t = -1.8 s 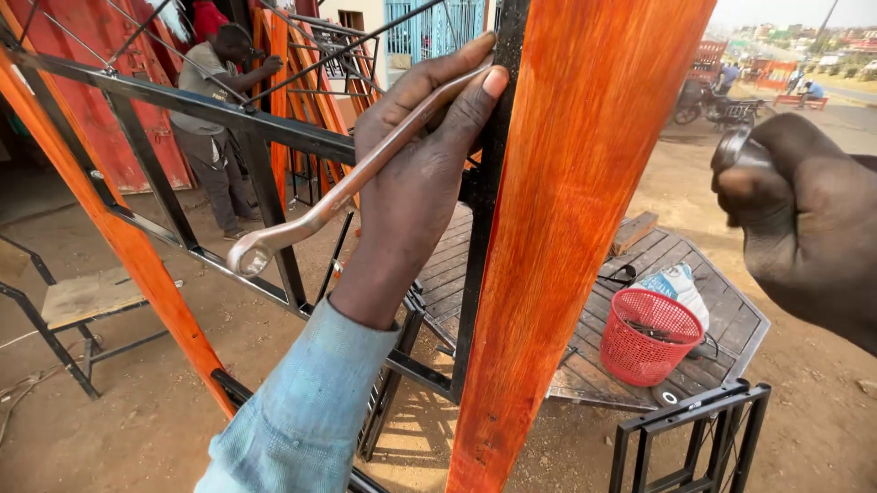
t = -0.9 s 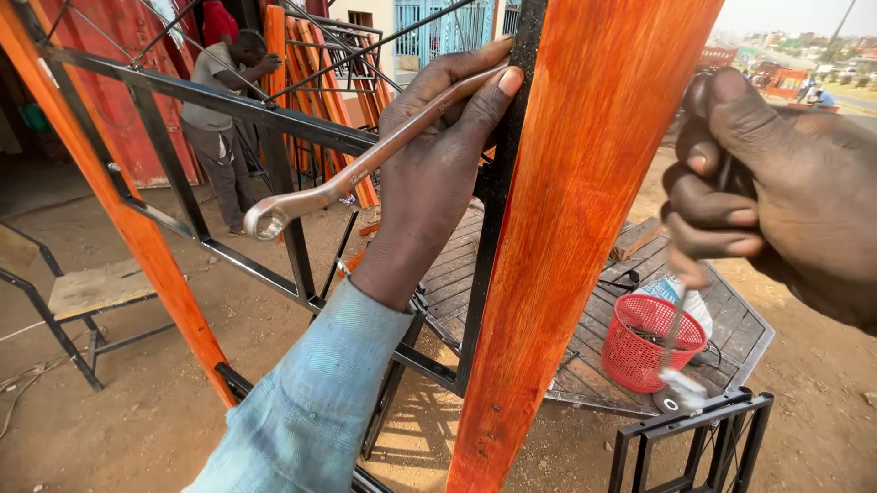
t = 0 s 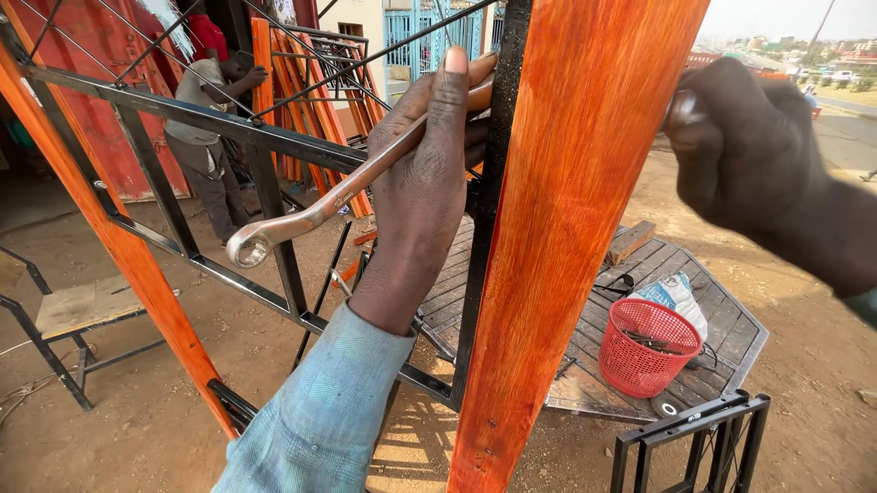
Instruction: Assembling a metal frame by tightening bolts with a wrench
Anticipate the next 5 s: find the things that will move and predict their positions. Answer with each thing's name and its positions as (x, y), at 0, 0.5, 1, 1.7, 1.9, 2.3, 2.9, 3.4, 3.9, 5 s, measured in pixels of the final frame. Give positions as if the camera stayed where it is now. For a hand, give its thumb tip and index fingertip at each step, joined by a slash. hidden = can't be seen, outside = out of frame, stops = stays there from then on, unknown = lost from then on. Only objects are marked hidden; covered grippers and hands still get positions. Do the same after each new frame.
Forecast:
copper-tinted offset ring wrench: (367, 173) (353, 182) (369, 172) (370, 172) (368, 175) (367, 178) (359, 176) (368, 174) stops
silver offset ring wrench: (692, 110) (683, 259) (750, 78) (689, 249) (721, 133) (698, 103) (681, 243) (758, 65) (708, 95) (714, 78)
right hand: (685, 126)/(682, 95) (705, 92)/(685, 196) (698, 122)/(700, 93) (704, 91)/(696, 193) (717, 146)/(729, 168) (677, 147)/(686, 88) (689, 104)/(693, 212) (700, 120)/(702, 88) (680, 136)/(682, 85) (659, 138)/(672, 65)

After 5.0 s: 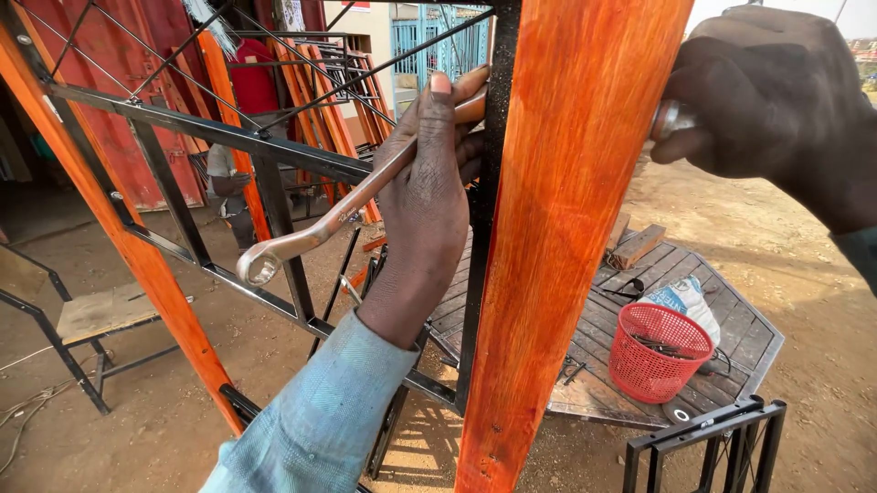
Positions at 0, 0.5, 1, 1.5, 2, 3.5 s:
copper-tinted offset ring wrench: (367, 189) (377, 192) (373, 189) (369, 198) (373, 183) (383, 169)
silver offset ring wrench: (706, 89) (715, 265) (704, 101) (695, 117) (734, 124) (559, 437)
left hand: (437, 88)/(484, 71) (446, 96)/(494, 74) (443, 92)/(488, 73) (442, 98)/(488, 76) (448, 107)/(486, 77) (459, 146)/(467, 163)
right hand: (652, 149)/(665, 76) (682, 143)/(716, 232) (673, 150)/(681, 87) (677, 142)/(685, 124) (706, 151)/(720, 152) (516, 433)/(551, 391)

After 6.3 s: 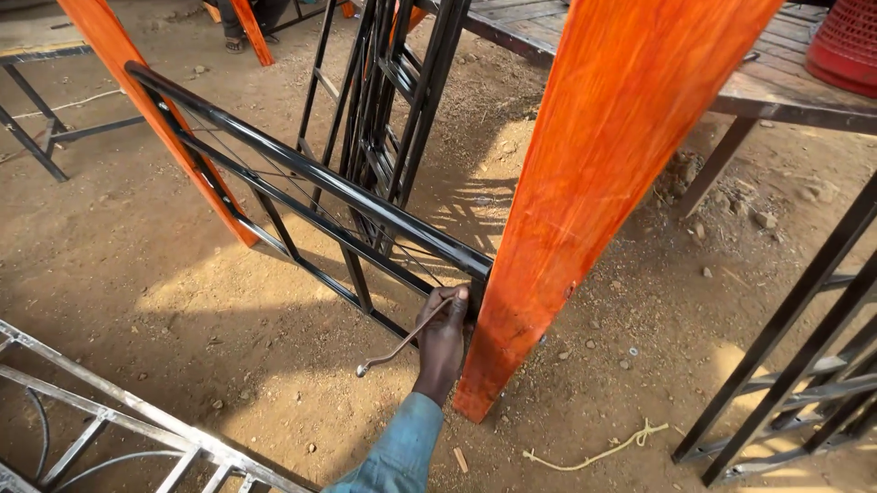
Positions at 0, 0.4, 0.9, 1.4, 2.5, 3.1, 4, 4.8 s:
copper-tinted offset ring wrench: (411, 336) (454, 317) (461, 315) (459, 317) (462, 310) (455, 320) stops
silver offset ring wrench: hidden (647, 392) (634, 342) (584, 378) (604, 408) (608, 329) (609, 337) (599, 343)
left hand: (462, 291)/(468, 293) (507, 274)/(512, 277) (516, 280)/(519, 289) (517, 278)/(522, 285) (516, 268)/(524, 275) (513, 276)/(517, 280) (514, 279)/(519, 282) (513, 272)/(519, 274)
right hand: outside/(837, 141) (685, 329)/(659, 344) (615, 352)/(615, 338) (597, 350)/(580, 356) (630, 347)/(612, 378) (579, 346)/(589, 329) (593, 344)/(597, 312) (592, 340)/(587, 350)

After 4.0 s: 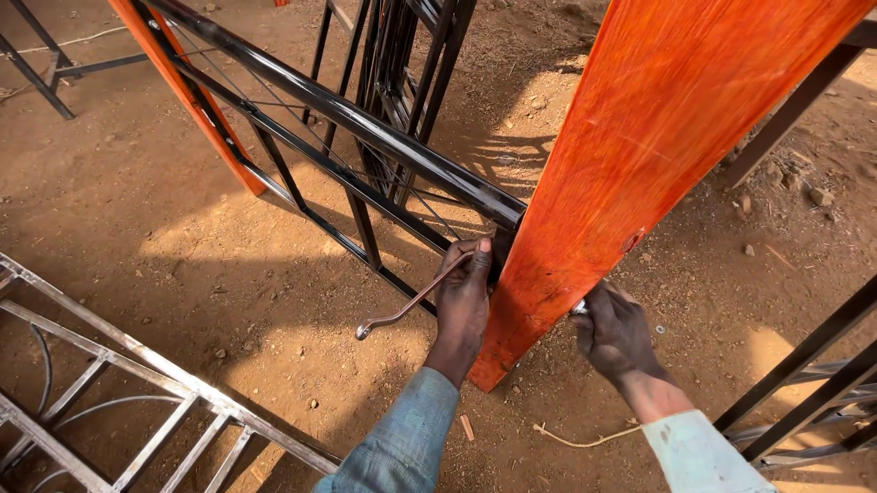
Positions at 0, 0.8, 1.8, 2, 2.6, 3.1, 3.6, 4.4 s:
silver offset ring wrench: (589, 301) (580, 309) (551, 387) (603, 324) (541, 388) (593, 295) (593, 354) (575, 386)
right hand: (574, 311)/(575, 275) (574, 306)/(566, 317) (567, 320)/(571, 326) (592, 329)/(603, 361) (567, 324)/(568, 331) (570, 312)/(579, 289) (601, 333)/(593, 353) (599, 320)/(586, 376)

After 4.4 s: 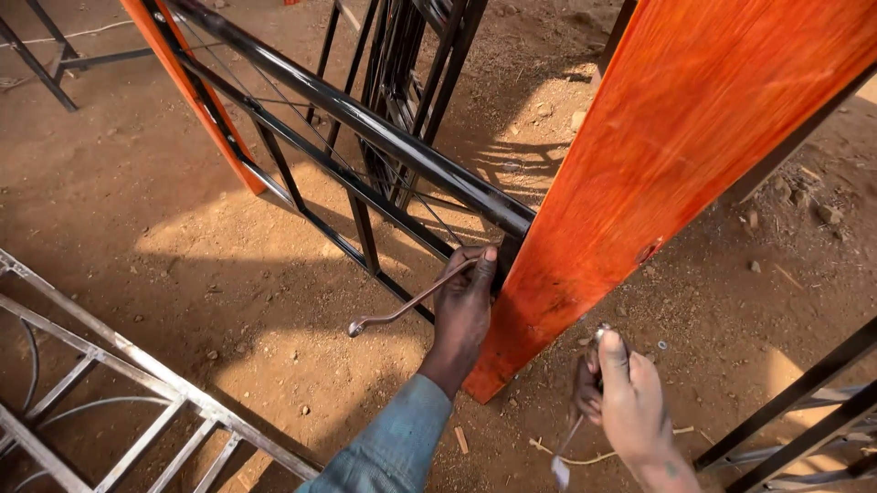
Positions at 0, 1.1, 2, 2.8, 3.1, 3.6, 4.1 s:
silver offset ring wrench: (582, 408) (588, 320) (590, 319) (587, 343) (593, 311) (536, 399) (584, 311)
right hand: (609, 340)/(593, 397) (582, 324)/(583, 309) (566, 329)/(578, 310) (593, 333)/(577, 339) (570, 339)/(579, 311) (587, 317)/(550, 358) (570, 317)/(575, 289)

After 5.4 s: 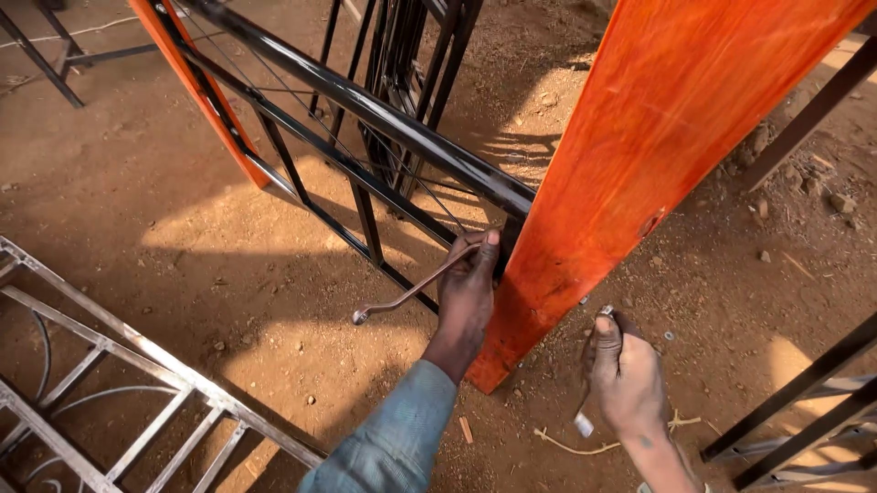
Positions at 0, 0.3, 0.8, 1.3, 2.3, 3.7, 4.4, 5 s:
copper-tinted offset ring wrench: (422, 283) (418, 288) (418, 281) (414, 287) (420, 279) (361, 290) (367, 224) (468, 159)
silver offset ring wrench: (593, 373) (591, 309) (596, 368) (580, 307) (546, 380) (572, 311) (577, 317) (610, 316)
left hand: (493, 230)/(497, 234) (491, 236)/(495, 238) (493, 232)/(498, 237) (485, 231)/(488, 238) (491, 223)/(493, 230) (414, 248)/(423, 237) (391, 138)/(388, 116) (489, 79)/(497, 77)
right hand: (604, 320)/(592, 369) (578, 314)/(589, 306) (606, 322)/(594, 371) (566, 302)/(562, 311) (586, 287)/(557, 326) (518, 317)/(544, 296) (523, 317)/(547, 291) (613, 317)/(602, 278)

